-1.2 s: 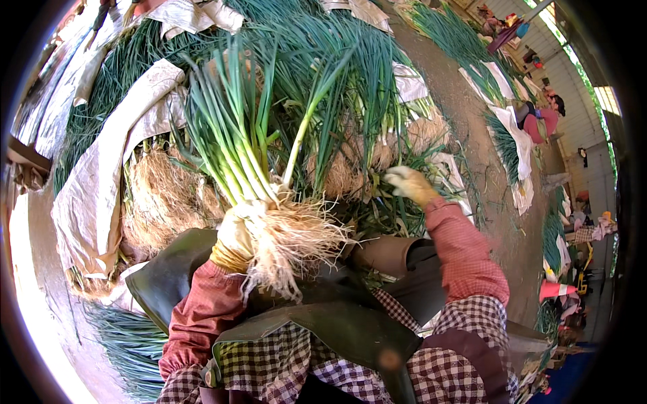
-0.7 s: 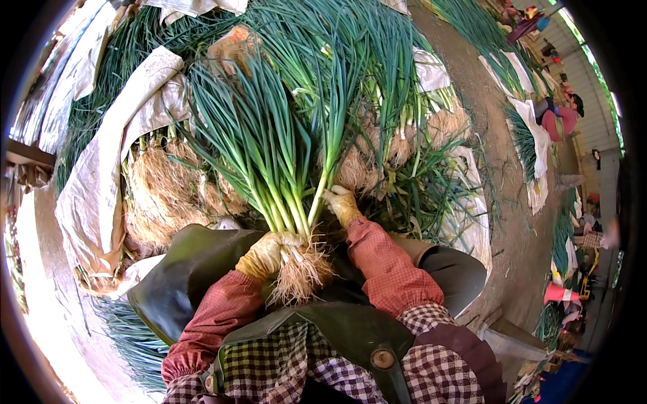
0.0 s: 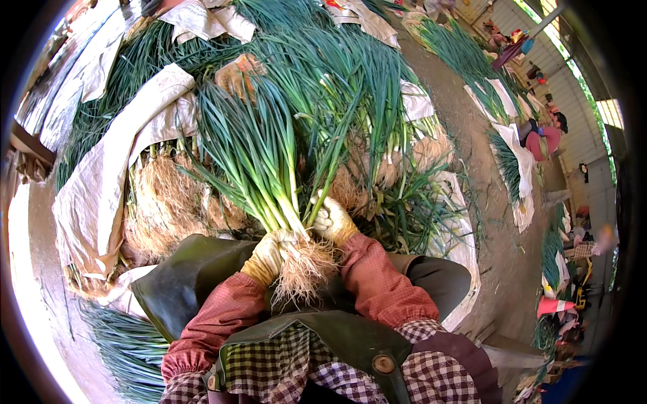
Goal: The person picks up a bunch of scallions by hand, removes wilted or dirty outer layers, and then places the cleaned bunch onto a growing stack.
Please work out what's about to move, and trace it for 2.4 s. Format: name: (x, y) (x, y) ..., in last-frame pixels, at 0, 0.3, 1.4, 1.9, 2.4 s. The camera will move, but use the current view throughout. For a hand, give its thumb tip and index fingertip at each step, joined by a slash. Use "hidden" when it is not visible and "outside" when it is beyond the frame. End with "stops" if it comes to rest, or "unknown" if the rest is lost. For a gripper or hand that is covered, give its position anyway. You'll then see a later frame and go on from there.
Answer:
bunch of scallions with roots: (271, 187) (272, 190) (271, 190) (254, 194) (279, 197)
single thin scallion: hidden hidden hidden (332, 193) (376, 177)
left hand: (293, 235)/(302, 235) (292, 237)/(298, 239) (300, 243)/(307, 242) (281, 246)/(289, 246) (304, 244)/(312, 242)
right hand: (322, 195)/(310, 198) (298, 243)/(297, 244) (369, 166)/(355, 173) (322, 200)/(316, 207) (395, 177)/(397, 169)

